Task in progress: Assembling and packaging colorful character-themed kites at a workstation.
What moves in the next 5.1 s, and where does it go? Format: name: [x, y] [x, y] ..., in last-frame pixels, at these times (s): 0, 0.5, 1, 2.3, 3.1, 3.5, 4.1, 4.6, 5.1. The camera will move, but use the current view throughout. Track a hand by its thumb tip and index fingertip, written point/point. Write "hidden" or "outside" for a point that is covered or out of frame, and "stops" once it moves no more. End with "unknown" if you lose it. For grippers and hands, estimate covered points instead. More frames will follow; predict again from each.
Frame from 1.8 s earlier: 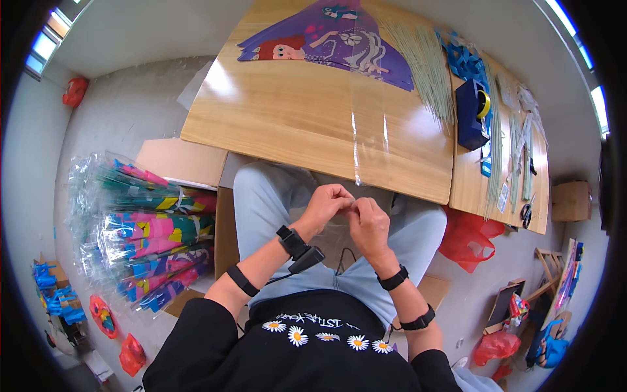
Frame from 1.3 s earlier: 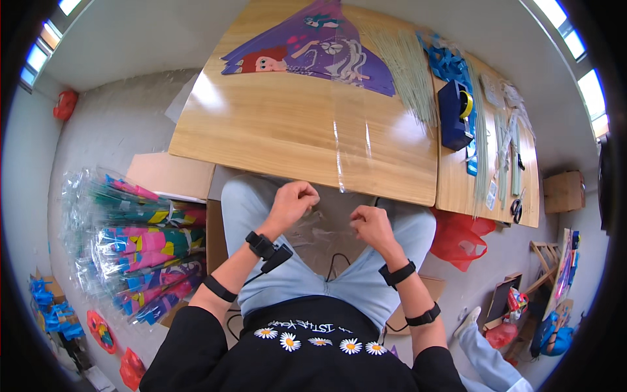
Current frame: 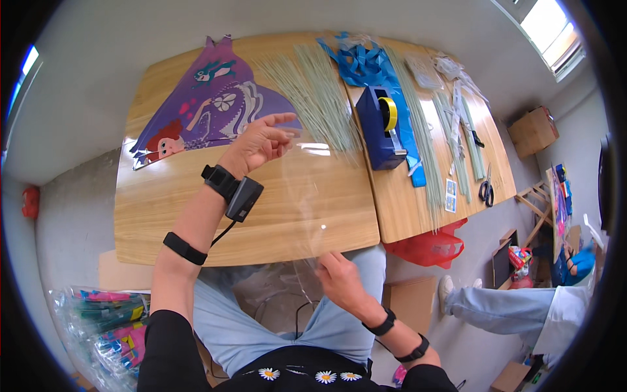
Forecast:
clear plastic sleeve: [308, 201] [341, 122] [313, 102] [290, 81] stops
purple princess kite sheet: [214, 108] [214, 108] [214, 108] [216, 110] [221, 103] [217, 160] [246, 209] [255, 212] [261, 224]
left hand: [287, 132]/[292, 117] [320, 2]/outside [246, 99]/[241, 87] [239, 123]/[236, 127] [228, 114]/[225, 116] [242, 214]/[242, 212] [253, 207]/[244, 193] [241, 168]/[226, 143] [228, 132]/[225, 128]
right hand: [320, 269]/[324, 266] [362, 214]/[368, 174] [346, 146]/[355, 130] [281, 129]/[281, 110] [264, 145]/[263, 120] [271, 135]/[274, 120] [295, 175]/[305, 160] [260, 153]/[263, 144] [275, 164]/[276, 153]

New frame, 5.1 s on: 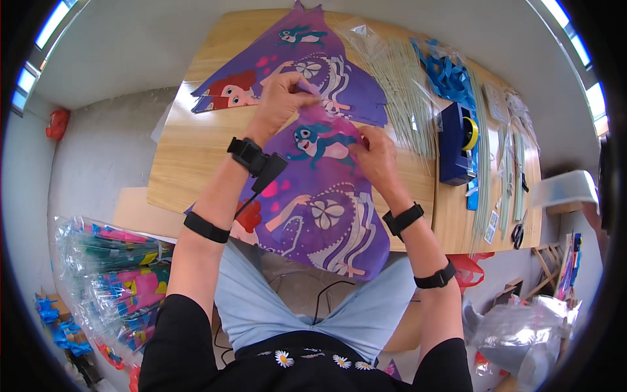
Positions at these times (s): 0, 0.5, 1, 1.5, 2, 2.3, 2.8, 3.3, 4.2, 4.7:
purple princess kite sheet: [313, 201] [323, 197] [322, 181] [318, 162] [304, 170] [304, 167] [303, 163] [300, 181] [302, 187] [304, 187]
left hand: [317, 100]/[315, 94] [330, 90]/[322, 88] [285, 50]/[276, 52] [216, 37]/[207, 42] [269, 173]/[265, 143] [264, 179]/[264, 152] [272, 180]/[274, 151] [279, 244]/[286, 213] [274, 247]/[275, 217] [275, 243]/[279, 214]
right hand: [352, 146]/[355, 136] [362, 123]/[366, 123] [429, 270]/[433, 264] [436, 282]/[439, 280] [398, 251]/[404, 227] [362, 263]/[372, 237] [349, 238]/[361, 213] [317, 274]/[327, 249] [285, 246]/[295, 209] [286, 243]/[298, 206]

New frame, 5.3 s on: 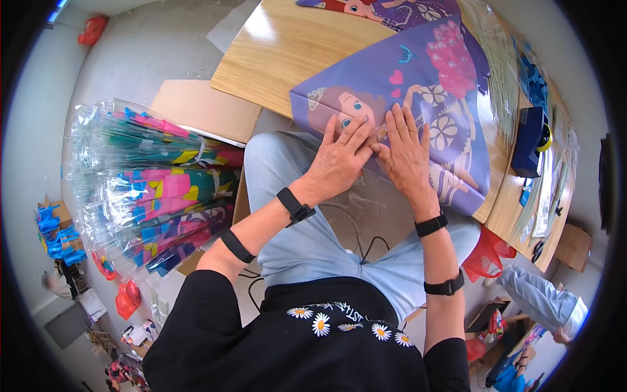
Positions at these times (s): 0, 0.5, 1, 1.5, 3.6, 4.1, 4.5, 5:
purple princess kite sheet: [407, 116] [407, 116] [409, 116] [405, 117] [418, 122] [416, 121] [411, 120] [408, 117]
left hand: [359, 168]/[375, 141] [362, 167]/[378, 135] [367, 119]/[366, 116] [343, 106]/[339, 103] [359, 149]/[371, 127] [362, 148]/[374, 129] [378, 167]/[383, 131] [314, 142]/[317, 100]
right hand: [375, 145]/[392, 114] [361, 169]/[380, 128] unknown

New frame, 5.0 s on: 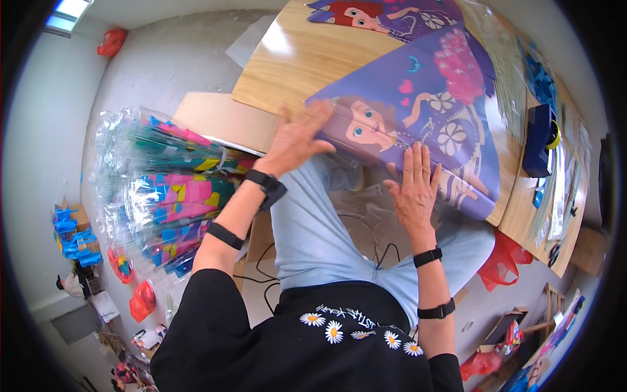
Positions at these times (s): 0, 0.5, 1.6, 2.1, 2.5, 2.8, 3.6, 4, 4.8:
purple princess kite sheet: [416, 122] [423, 124] [434, 118] [434, 118] [434, 118] [434, 118] [424, 124] stops
thin pale kite rod: hidden hidden hidden hidden hidden [524, 89] [418, 152] [416, 150] [408, 145]
left hand: [329, 149]/[330, 110] [355, 156]/[356, 122] [431, 176]/[446, 156] unknown
right hand: [387, 181]/[410, 149] [381, 178]/[408, 147] [512, 181]/[515, 181] [511, 124]/[514, 121] [515, 118]/[515, 118] [528, 114]/[528, 115] [455, 176]/[455, 175] [453, 175]/[453, 174] [463, 181]/[462, 178]

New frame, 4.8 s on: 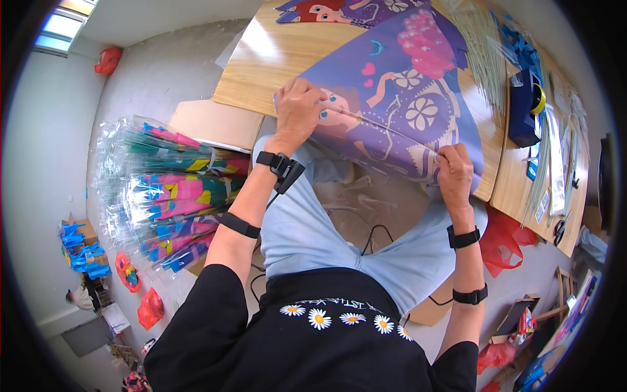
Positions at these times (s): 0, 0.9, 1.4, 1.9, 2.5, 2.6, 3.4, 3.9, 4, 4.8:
left hand: [320, 102]/[321, 98] [353, 117]/[353, 116] [349, 115]/[349, 114] [345, 114]/[345, 113] [345, 112]/[345, 111] [345, 112]/[345, 111] [347, 113]/[345, 111] [348, 113]/[346, 112] [350, 113]/[348, 112] [354, 115]/[354, 116]
right hand: [443, 157]/[442, 154] [459, 166]/[459, 159] [456, 164]/[458, 159] [455, 161]/[458, 160] stops

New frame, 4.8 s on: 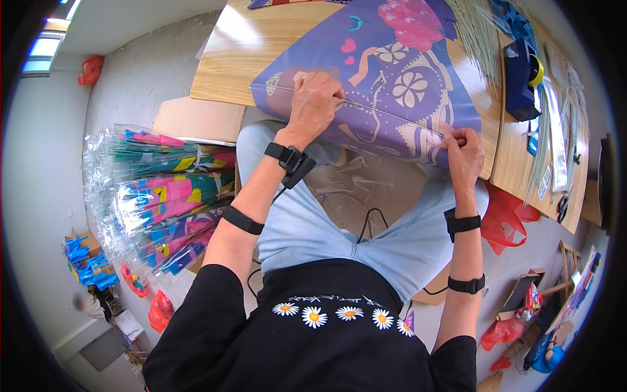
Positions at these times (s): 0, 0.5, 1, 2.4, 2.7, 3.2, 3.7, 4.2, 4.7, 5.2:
thin pale kite rod: [364, 107] [361, 105] [373, 109] stops
thin pale kite rod: hidden hidden hidden [500, 47] [500, 90] [487, 124] [480, 134] [480, 134] [469, 145] [455, 142]
left hand: [338, 96]/[338, 97] [338, 96]/[338, 97] [326, 101]/[325, 99] [337, 145]/[335, 141] [369, 148]/[372, 139] [483, 180]/[486, 179] [481, 170]/[480, 172] [481, 173]/[482, 167] [470, 148]/[468, 145] [459, 135]/[456, 136]
right hand: [448, 136]/[455, 138] [454, 136]/[458, 139] [468, 128]/[470, 131] [496, 78]/[496, 80] [502, 151]/[499, 158] [473, 258]/[470, 264] [465, 266]/[462, 272] [465, 267]/[463, 272] [455, 269]/[453, 273] [449, 267]/[447, 269]

